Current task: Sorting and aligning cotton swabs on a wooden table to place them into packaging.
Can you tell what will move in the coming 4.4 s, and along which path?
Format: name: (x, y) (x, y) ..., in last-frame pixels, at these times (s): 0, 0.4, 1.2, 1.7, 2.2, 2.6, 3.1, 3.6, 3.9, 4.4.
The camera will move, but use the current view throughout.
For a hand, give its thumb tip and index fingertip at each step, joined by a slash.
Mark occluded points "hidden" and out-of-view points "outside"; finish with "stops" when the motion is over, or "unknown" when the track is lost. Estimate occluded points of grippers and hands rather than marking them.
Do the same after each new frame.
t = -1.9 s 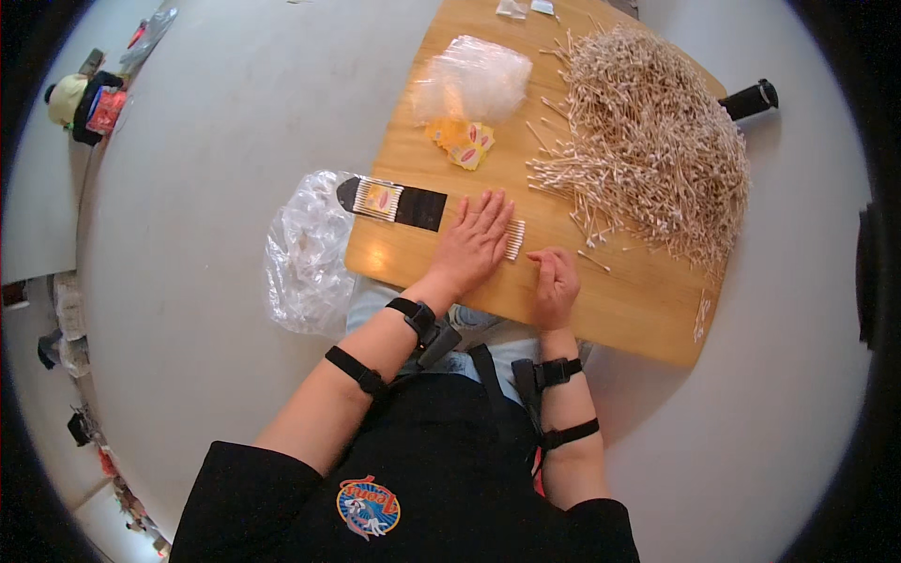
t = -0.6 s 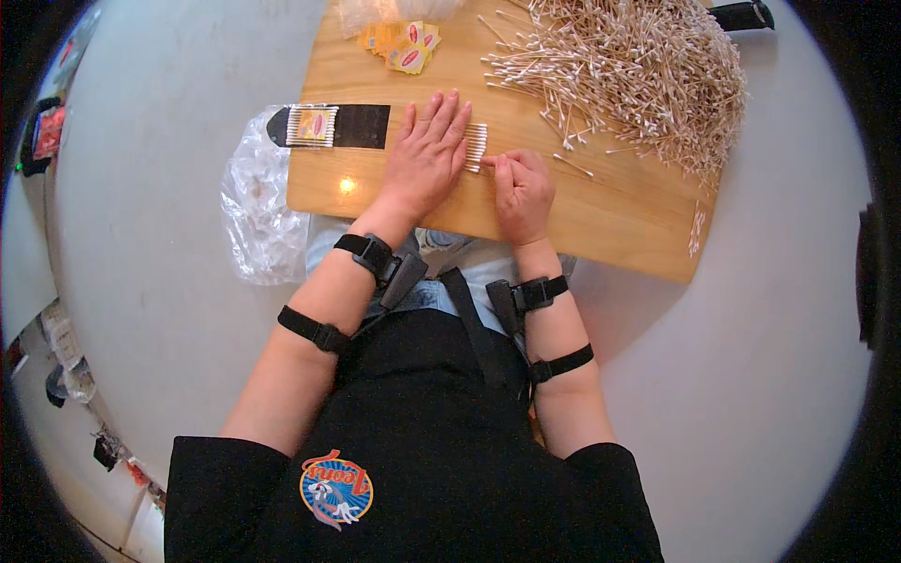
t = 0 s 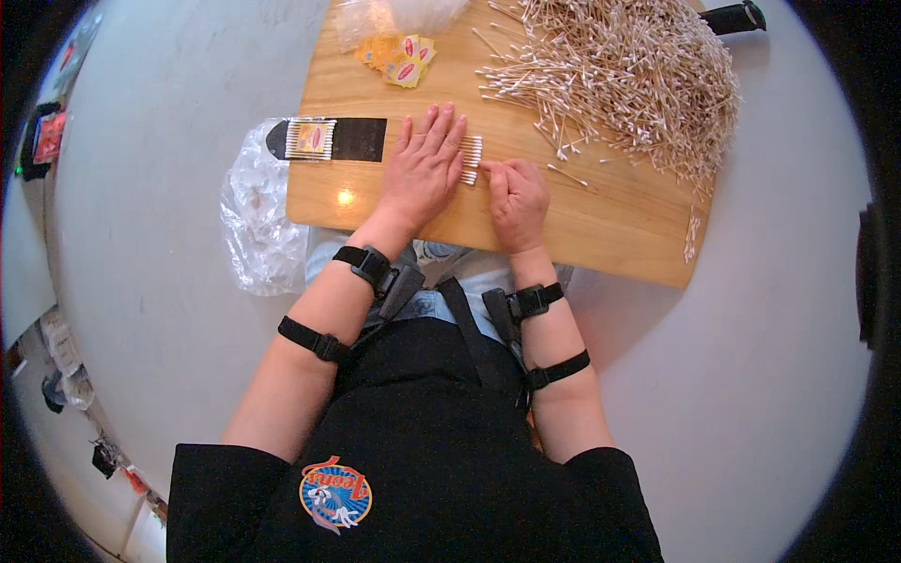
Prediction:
row of cotton swabs: (469, 160) (470, 160) (470, 159) (467, 159) (465, 157) (463, 155) (461, 153) (393, 139) (377, 138) (370, 140)
right hand: (495, 167)/(486, 169) (494, 164)/(486, 165) (492, 157)/(485, 154) (482, 165)/(484, 142) (468, 172)/(480, 131) (467, 170)/(486, 128) (467, 175)/(484, 134) (403, 162)/(414, 115) (389, 160)/(396, 112) (372, 161)/(381, 113)

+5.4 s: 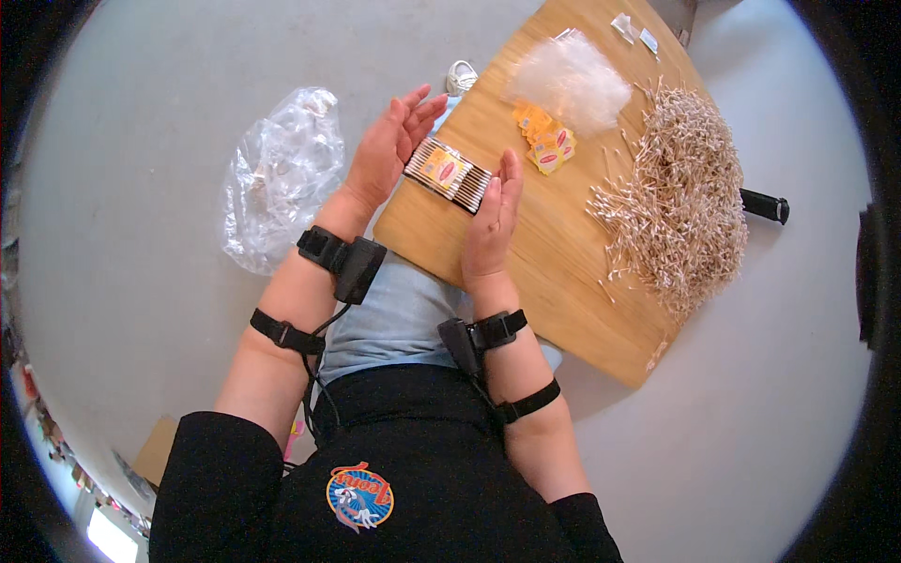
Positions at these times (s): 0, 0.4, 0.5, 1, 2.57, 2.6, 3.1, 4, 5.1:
row of cotton swabs: (467, 184) (446, 173) (443, 172) (444, 171) hidden hidden hidden hidden hidden
left hand: (394, 97)/(428, 87) (379, 98)/(423, 92) (381, 99)/(426, 93) (438, 189)/(449, 117) (540, 211)/(557, 199) (541, 212)/(557, 201) (533, 237)/(539, 229) stops
right hand: (494, 181)/(510, 153) (473, 171)/(491, 142) (467, 169)/(486, 139) (501, 180)/(507, 156) (573, 247)/(580, 234) (574, 244)/(580, 231) (568, 243)/(572, 242) (573, 269)/(579, 269) (579, 261)/(583, 258)

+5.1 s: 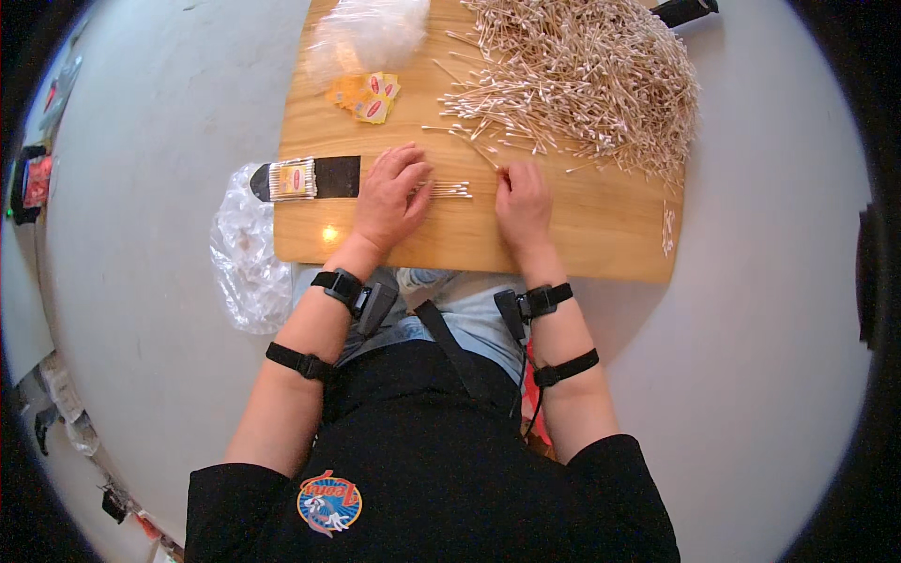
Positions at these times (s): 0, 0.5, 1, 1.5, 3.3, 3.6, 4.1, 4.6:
small bunch of cotton swabs: hidden hidden hidden hidden hidden (543, 146) (552, 186) (543, 180)
left hand: (430, 186)/(429, 169) (423, 165)/(422, 153) (422, 169)/(419, 165) (429, 138)/(431, 126) (434, 173)/(430, 168) (433, 173)/(431, 165) (480, 166)/(476, 162) (434, 161)/(428, 161)
right hand: (503, 178)/(503, 173) (486, 176)/(485, 169) (498, 172)/(497, 164) (491, 161)/(492, 153) (510, 150)/(517, 141) (544, 161)/(549, 153) (566, 207)/(571, 197) (555, 200)/(556, 193)

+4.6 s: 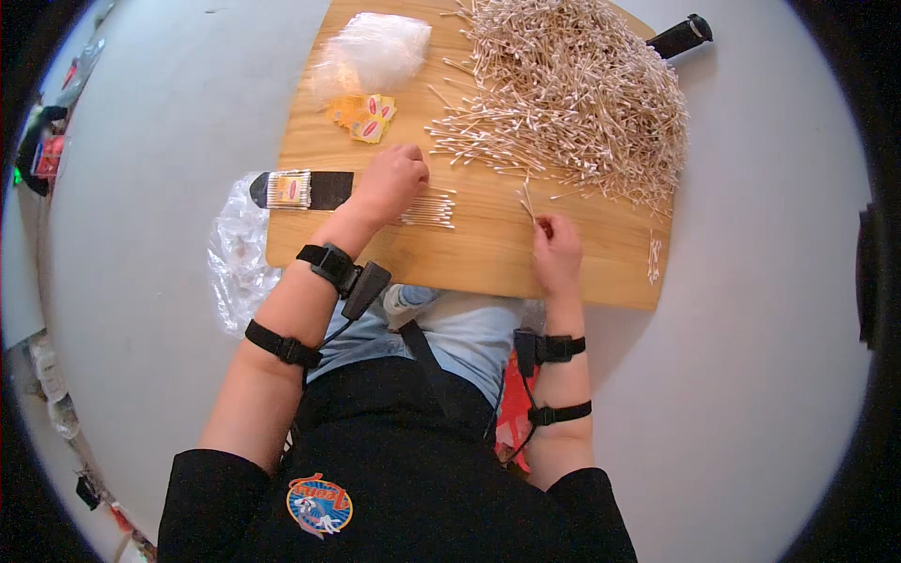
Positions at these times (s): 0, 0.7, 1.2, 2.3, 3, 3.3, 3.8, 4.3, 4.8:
small bunch of cotton swabs: (528, 205) (532, 214) (437, 177) hidden hidden hidden hidden hidden hidden
left hand: (422, 182)/(417, 183) (421, 196)/(422, 181) (409, 186)/(411, 171) (394, 173)/(410, 151) (418, 232)/(416, 172) (435, 226)/(435, 177) (439, 216)/(436, 172) (436, 216)/(433, 180) (435, 210)/(432, 177)
right hand: (538, 225)/(540, 218) (527, 220)/(540, 213) (457, 184)/(462, 184) (460, 178)/(448, 161) (496, 202)/(478, 193) (478, 208)/(464, 208) (441, 222)/(458, 185) (432, 220)/(445, 183) (429, 215)/(445, 180)

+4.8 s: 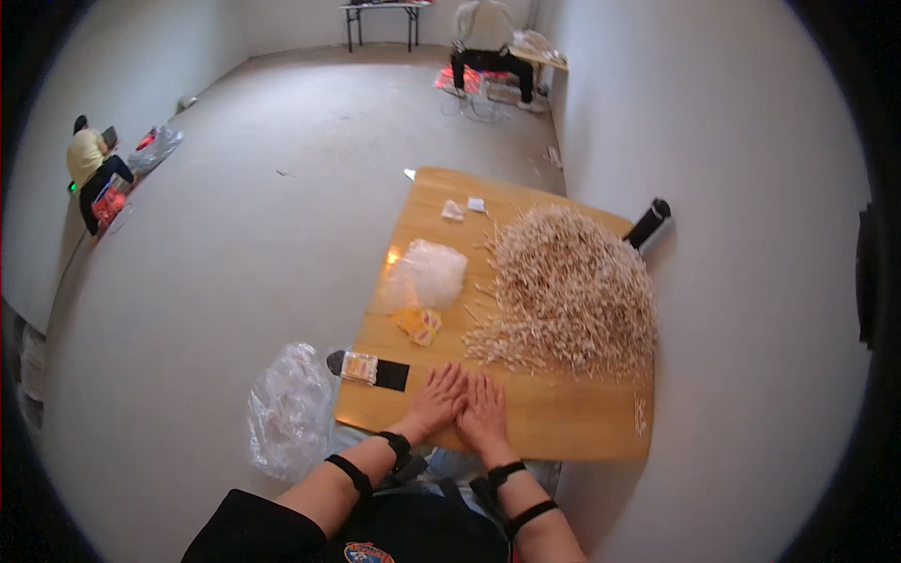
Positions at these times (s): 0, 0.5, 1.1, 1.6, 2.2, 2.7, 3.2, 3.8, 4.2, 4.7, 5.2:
right hand: (458, 402)/(472, 377) (457, 402)/(471, 376) (486, 409)/(478, 407) (485, 412)/(478, 409) (487, 411)/(480, 408) (488, 412)/(480, 404) (487, 410)/(479, 400) (486, 409)/(479, 395) (481, 405)/(478, 391) (481, 396)/(481, 388) (492, 376)/(495, 372)

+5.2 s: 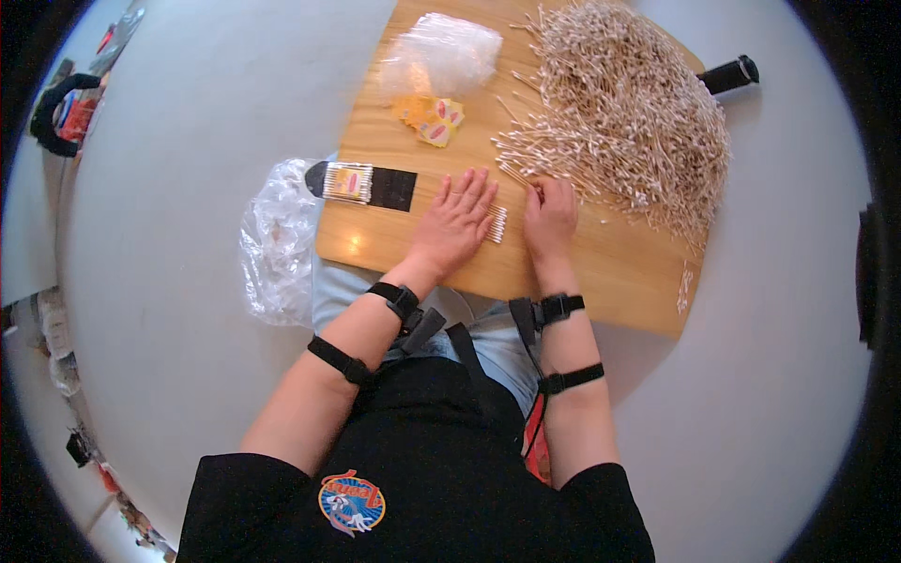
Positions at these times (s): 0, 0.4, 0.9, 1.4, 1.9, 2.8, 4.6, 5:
row of cotton swabs: (496, 224) hidden hidden hidden hidden hidden (381, 189) (358, 184)
left hand: (489, 218)/(492, 182) (495, 220)/(495, 182) (498, 228)/(497, 188) (502, 240)/(495, 194) (496, 238)/(488, 192) (340, 151)/(332, 133) (299, 151)/(334, 131) (300, 151)/(339, 130)
right hand: (525, 194)/(530, 189) (487, 237)/(505, 198) (489, 229)/(503, 196) (483, 235)/(500, 197) (482, 233)/(498, 197) unknown

